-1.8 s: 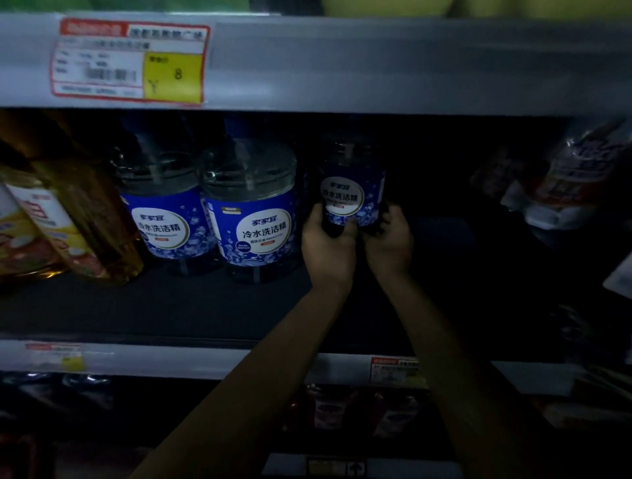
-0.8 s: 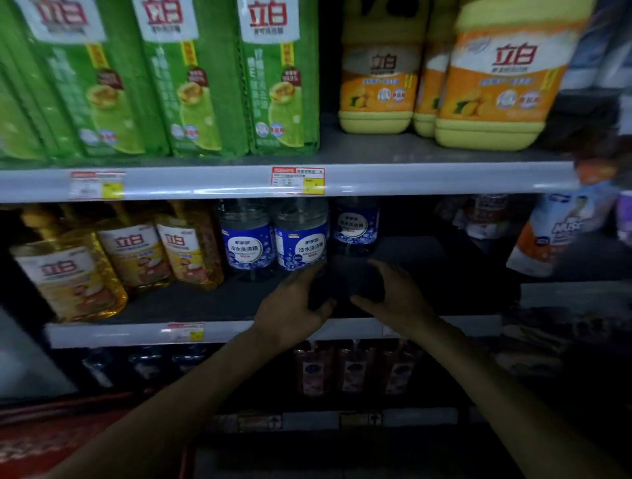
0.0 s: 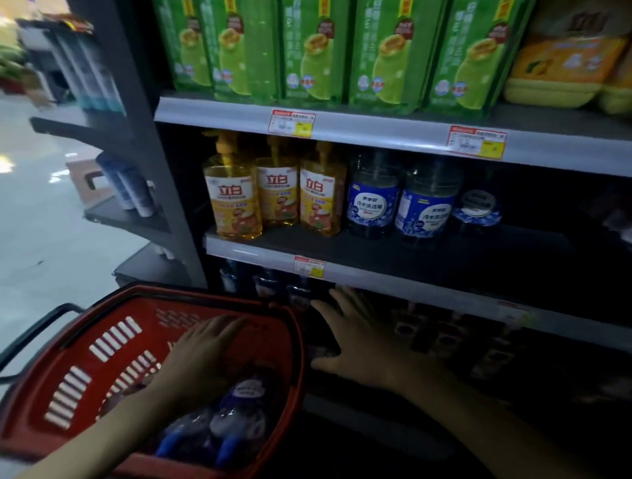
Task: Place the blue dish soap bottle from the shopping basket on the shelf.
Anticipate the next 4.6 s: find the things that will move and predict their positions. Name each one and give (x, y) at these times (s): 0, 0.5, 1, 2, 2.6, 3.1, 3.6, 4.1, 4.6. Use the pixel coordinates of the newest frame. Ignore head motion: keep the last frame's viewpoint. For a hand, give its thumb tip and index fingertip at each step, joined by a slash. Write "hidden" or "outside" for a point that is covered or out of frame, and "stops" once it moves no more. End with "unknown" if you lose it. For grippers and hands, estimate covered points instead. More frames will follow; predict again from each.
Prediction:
clear dish soap bottle with blue label and pump: (242, 410) (242, 410) (239, 412) (235, 394) (214, 337) (178, 316) (221, 296) (346, 295) (436, 251)
left hand: (247, 373)/(243, 329) (178, 423)/(172, 413) (147, 408)/(142, 411) (147, 412)/(141, 398) (177, 401)/(148, 342) (184, 354)/(162, 306) (221, 305)/(232, 295) (349, 321)/(344, 289) (437, 285)/(419, 248)
right hand: (310, 361)/(314, 294) (262, 416)/(241, 369) (257, 412)/(208, 402) (244, 420)/(217, 368) (193, 358)/(208, 297) (143, 298)/(181, 251) (242, 344)/(240, 304) (348, 347)/(348, 276) (431, 293)/(463, 239)

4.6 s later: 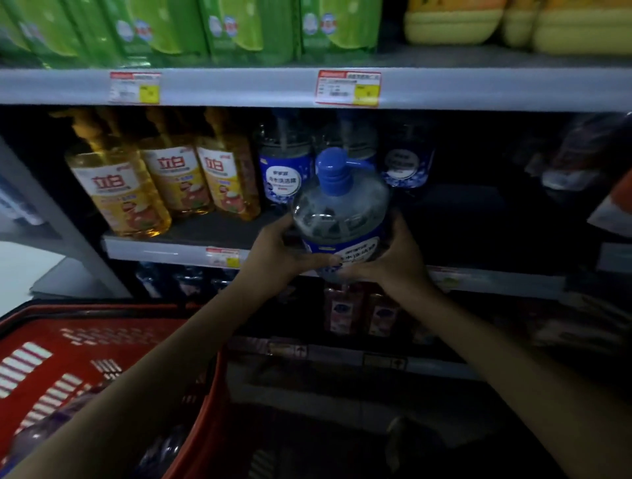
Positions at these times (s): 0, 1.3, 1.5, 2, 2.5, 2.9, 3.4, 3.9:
clear dish soap bottle with blue label and pump: (342, 223) (417, 173) (409, 173) (409, 175) (406, 177) (406, 177) (406, 177) hidden
left hand: (334, 263)/(319, 223) (414, 167)/(400, 164) (411, 176)/(396, 166) (403, 210)/(390, 187) (363, 251)/(361, 221) (256, 304)/(254, 256) (125, 406)/(122, 365) (38, 432)/(34, 427)
right hand: (336, 272)/(369, 206) (399, 198)/(440, 172) (400, 201)/(434, 173) (402, 223)/(433, 190) (387, 245)/(416, 216) (297, 312)/(322, 245) (181, 415)/(179, 348) (180, 422)/(204, 411)

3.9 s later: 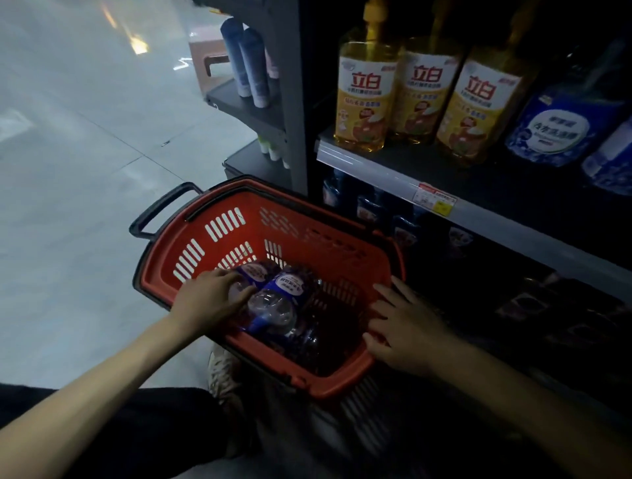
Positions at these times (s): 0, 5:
clear dish soap bottle with blue label and pump: (281, 298) outside
left hand: (256, 284)/(246, 276) outside
right hand: (363, 335)/(370, 332) outside

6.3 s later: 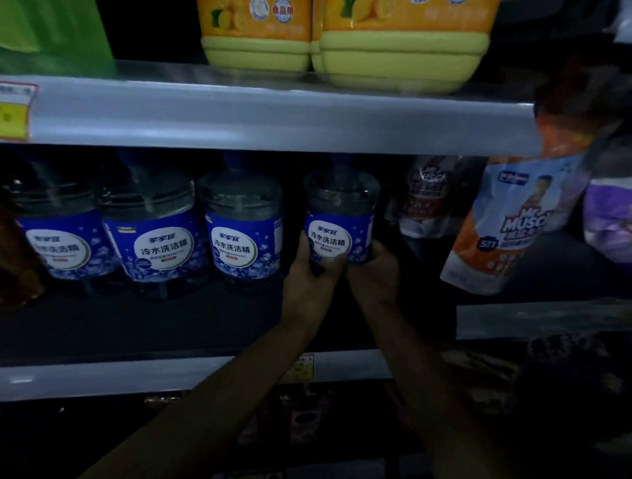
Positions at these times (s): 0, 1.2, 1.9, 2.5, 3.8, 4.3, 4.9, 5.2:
clear dish soap bottle with blue label and pump: (340, 221) (322, 214) (315, 213) stops
left hand: (350, 256)/(316, 226) (333, 261)/(316, 240) (203, 365)/(217, 294) outside outside outside outside outside
right hand: (339, 257)/(352, 241) (340, 259)/(354, 241) (281, 355)/(309, 298) outside outside outside outside outside

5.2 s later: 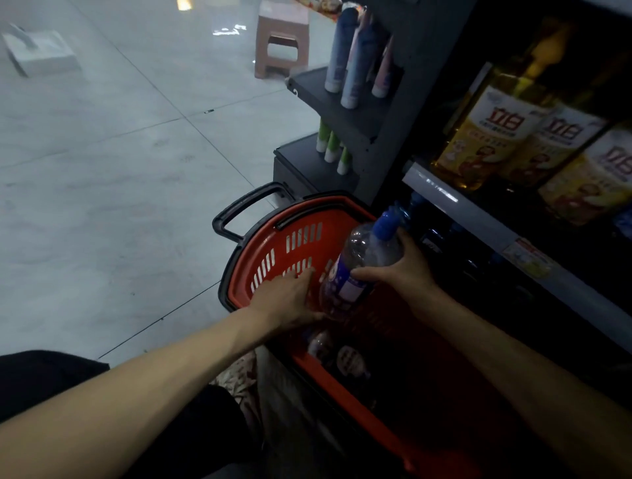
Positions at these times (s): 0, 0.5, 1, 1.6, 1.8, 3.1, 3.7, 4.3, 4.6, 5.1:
clear dish soap bottle with blue label and pump: (357, 269) (484, 270) (552, 315) (608, 304) outside outside outside outside outside outside
left hand: (327, 316)/(314, 265) (453, 308)/(455, 258) (535, 366)/(519, 307) outside/(592, 308) outside outside outside outside outside outside
right hand: (353, 277)/(380, 226) (532, 223)/(513, 180) outside/(584, 256) (589, 400)/(626, 329) (591, 388)/(622, 346) outside outside outside outside outside

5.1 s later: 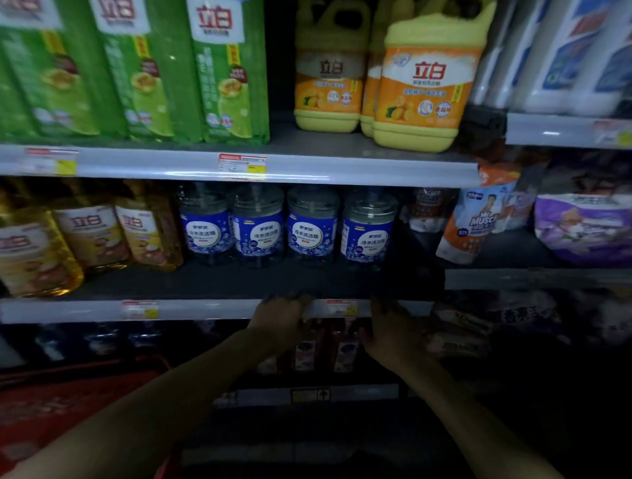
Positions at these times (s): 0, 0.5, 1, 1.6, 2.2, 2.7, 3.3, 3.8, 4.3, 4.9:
clear dish soap bottle with blue label and pump: outside outside outside outside outside outside (60, 445) (49, 402) (82, 354) (139, 338)
left hand: (315, 325)/(313, 291) (186, 353)/(195, 311) (10, 437)/(19, 378) outside outside outside outside outside/(3, 451) (60, 373)/(65, 341) (131, 354)/(126, 329)
right hand: (363, 325)/(375, 297) (247, 351)/(248, 314) (106, 405)/(110, 349) outside outside outside outside/(61, 398) (15, 417)/(28, 373) (21, 359)/(83, 317) (154, 347)/(159, 301)

